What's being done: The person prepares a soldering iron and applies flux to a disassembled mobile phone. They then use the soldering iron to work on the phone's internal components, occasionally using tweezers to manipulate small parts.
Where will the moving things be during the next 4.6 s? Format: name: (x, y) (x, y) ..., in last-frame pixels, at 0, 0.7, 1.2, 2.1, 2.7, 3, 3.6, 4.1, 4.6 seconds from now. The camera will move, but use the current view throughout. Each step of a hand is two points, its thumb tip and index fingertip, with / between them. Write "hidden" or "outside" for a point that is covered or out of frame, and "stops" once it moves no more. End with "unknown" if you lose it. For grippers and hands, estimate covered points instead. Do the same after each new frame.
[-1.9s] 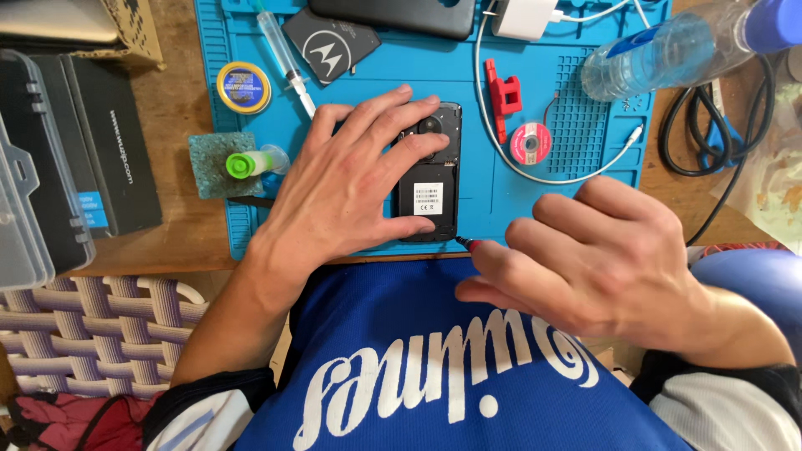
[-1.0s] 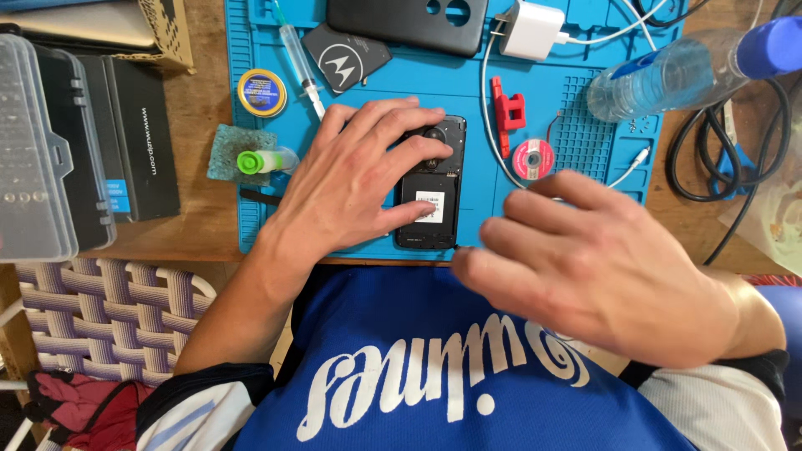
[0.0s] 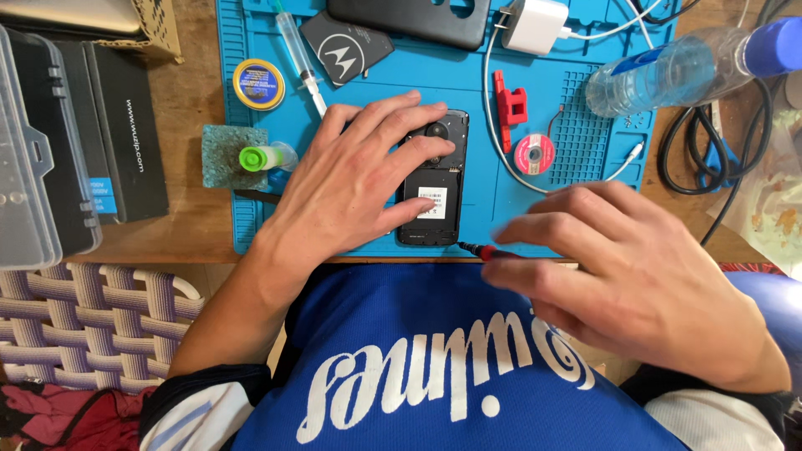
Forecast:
red and black precision screwdriver: (494, 254) (500, 251) (501, 250) (542, 246) (543, 226) (556, 205) (430, 163) (441, 168) (469, 174)
left hand: (428, 202)/(448, 146) (426, 203)/(450, 145) (424, 202)/(447, 146) (425, 201)/(448, 144) (426, 200)/(448, 146) (423, 197)/(447, 146) (447, 203)/(426, 189) (461, 216)/(421, 201) (474, 246)/(430, 238)
right hand: (517, 278)/(494, 266) (517, 275)/(505, 257) (502, 264)/(526, 246) (529, 263)/(559, 230) (588, 243)/(591, 233) (635, 210)/(644, 202) (476, 210)/(463, 182) (436, 232)/(441, 192) (472, 212)/(461, 184)

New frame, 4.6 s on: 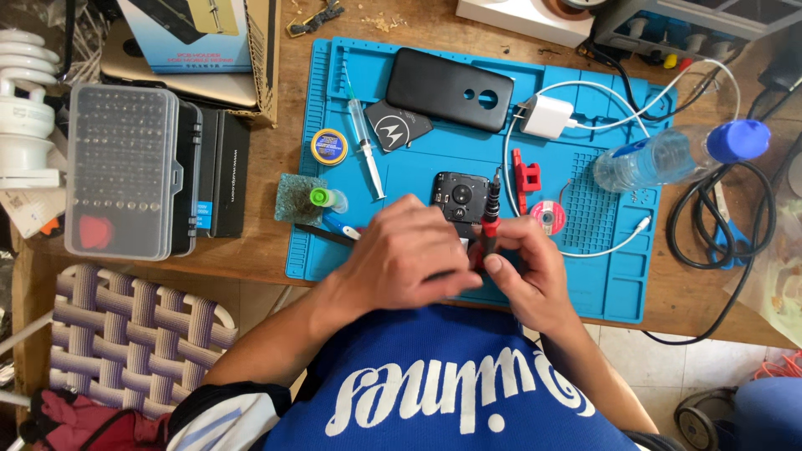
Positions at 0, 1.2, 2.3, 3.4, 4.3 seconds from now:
red and black precision screwdriver: (490, 225) (514, 223) (486, 233) (497, 226) (542, 257)
black tweezers: (326, 236) hidden (378, 255) (425, 216) (461, 248)
blue and white toothbrush: (346, 231) (363, 246) (401, 251) (360, 219) (360, 219)
worn green sponge: (299, 199) (299, 199) (308, 183) stops
left hand: (487, 277)/(453, 270) (357, 247)/(360, 228) (396, 254)/(393, 249) (440, 221)/(445, 202) (491, 252)/(493, 241)
right hand: (491, 257)/(483, 233) (496, 241)/(487, 224) (510, 246)/(476, 229) (511, 234)/(493, 223) (490, 246)/(491, 238)

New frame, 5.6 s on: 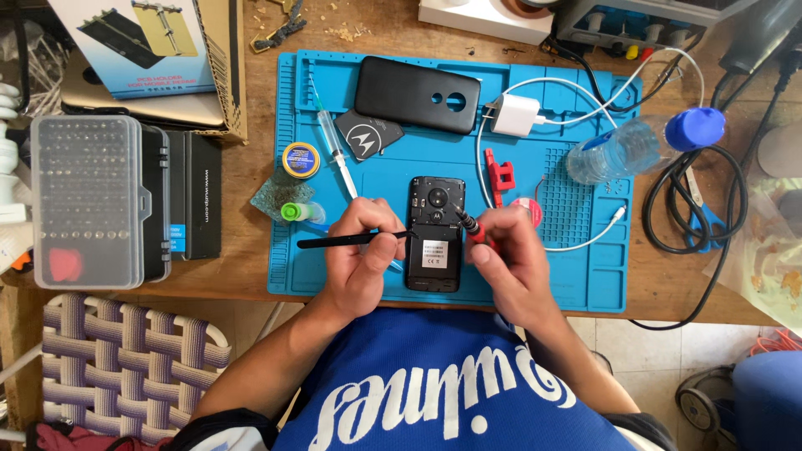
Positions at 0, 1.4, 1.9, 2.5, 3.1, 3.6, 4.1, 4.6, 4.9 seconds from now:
red and black precision screwdriver: (476, 233) (505, 251) (503, 250) (501, 251) (540, 196) (505, 197) (518, 220) (554, 277) (591, 276)
black tweezers: (353, 239) (372, 231) (369, 232) (368, 232) (371, 236) (382, 247) (382, 252) (434, 260) (462, 261)
small red magnetizer block: (503, 177) (503, 177) (503, 177) (503, 177) (503, 177) (503, 177) (505, 200) (487, 252) (487, 252)
left hand: (392, 235)/(400, 246) (411, 244)/(419, 232) (408, 244)/(416, 232) (407, 239)/(412, 233) (411, 239)/(416, 235) (428, 257)/(429, 245) (431, 262)/(434, 251) (485, 259)/(479, 252) (495, 250)/(485, 250)
right hand: (478, 246)/(473, 231) (514, 263)/(524, 249) (511, 262)/(522, 249) (508, 263)/(521, 253) (554, 224)/(573, 189) (504, 194)/(511, 188) (505, 210)/(522, 196) (530, 272)/(549, 250) (568, 269)/(589, 258)

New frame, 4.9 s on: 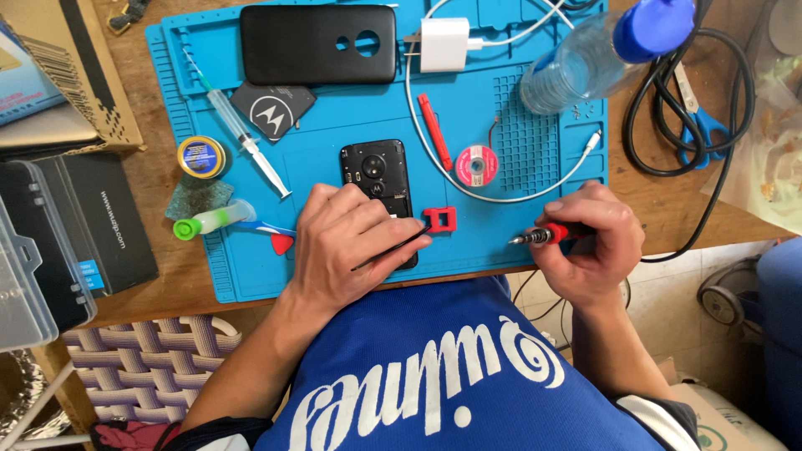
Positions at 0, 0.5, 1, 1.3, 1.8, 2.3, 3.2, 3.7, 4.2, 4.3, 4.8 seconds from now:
red and black precision screwdriver: (551, 233) (561, 225) (518, 200) (534, 207) (506, 237) (495, 232) (472, 263) (407, 298) (400, 314) (402, 306) (337, 296)
black tweezers: (391, 249) (377, 252) (303, 306) (298, 300) (307, 292) (312, 292) (310, 290) (302, 295) (296, 298) (296, 298) (297, 309)
left hand: (426, 230)/(418, 230) (429, 246)/(419, 231) (343, 277)/(321, 285) (342, 275)/(320, 275) (349, 261)/(323, 269) (353, 262)/(326, 272) (359, 264)/(328, 268) (351, 271)/(320, 277) (342, 279)/(320, 281) (343, 278)/(320, 283) (343, 289)/(315, 286)
right hand: (524, 229)/(548, 212) (534, 223)/(552, 202) (521, 208)/(530, 198) (557, 234)/(597, 209) (532, 236)/(584, 210) (513, 235)/(575, 218) (484, 263)/(532, 264) (409, 317)/(441, 315) (389, 329)/(401, 336) (395, 346)/(423, 336) (334, 319)/(351, 288)

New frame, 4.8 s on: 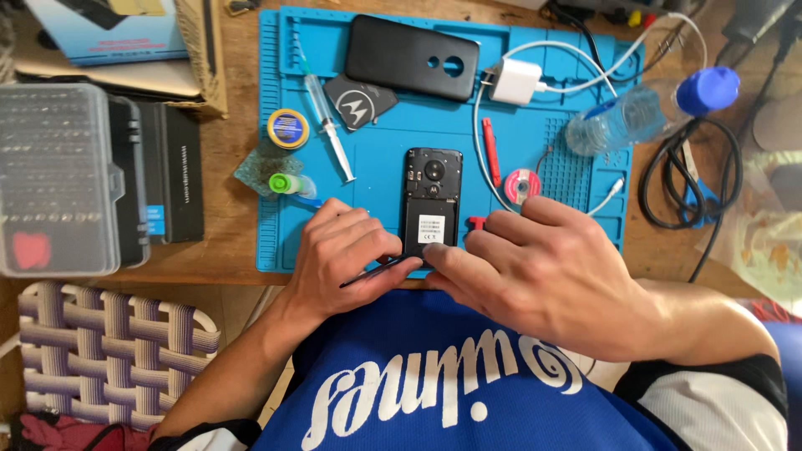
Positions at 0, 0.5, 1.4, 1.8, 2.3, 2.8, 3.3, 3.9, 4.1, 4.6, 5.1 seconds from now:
red and black precision screwdriver: (434, 254) (442, 260) (462, 243) (455, 240) (465, 236) (458, 245) (458, 252) (470, 253) (452, 257) (471, 241) (484, 240)
right hand: (427, 275)/(447, 249) (460, 273)/(477, 269) (452, 300)/(482, 242) (451, 301)/(448, 231) (442, 276)/(480, 230) (468, 246)/(499, 251) (499, 262)/(466, 247) (453, 302)/(507, 260) (484, 271)/(470, 263) (454, 310)/(489, 254) (470, 254)/(514, 241)

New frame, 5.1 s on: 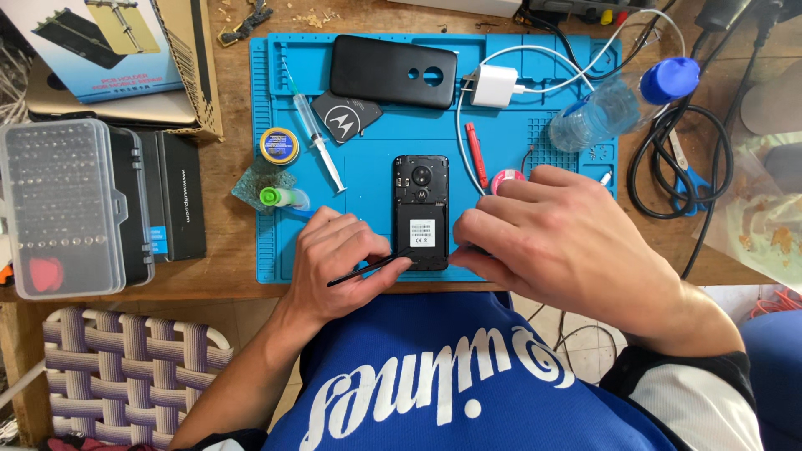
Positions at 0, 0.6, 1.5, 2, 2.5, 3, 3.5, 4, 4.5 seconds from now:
red and black precision screwdriver: (460, 241) (466, 254) (498, 253) (548, 250) (518, 218) (495, 218) (482, 225) (475, 225) (463, 230)
black tweezers: (363, 269) (360, 275) (362, 270) (359, 268) (333, 231) (355, 213) (356, 204) (357, 211) (355, 212)
left hand: (411, 255)/(383, 259) (406, 262)/(377, 268) (409, 257)/(382, 261) (408, 258)/(382, 257) (378, 228)/(368, 215) (403, 221)/(397, 203) (396, 213)/(380, 196) (391, 220)/(374, 201) (388, 224)/(374, 204)
right hand: (447, 255)/(489, 240) (443, 307)/(480, 257) (482, 273)/(496, 236) (569, 249)/(579, 235) (542, 227)/(541, 215) (519, 233)/(513, 217) (507, 236)/(485, 222) (485, 239)/(472, 226) (471, 244)/(468, 230)

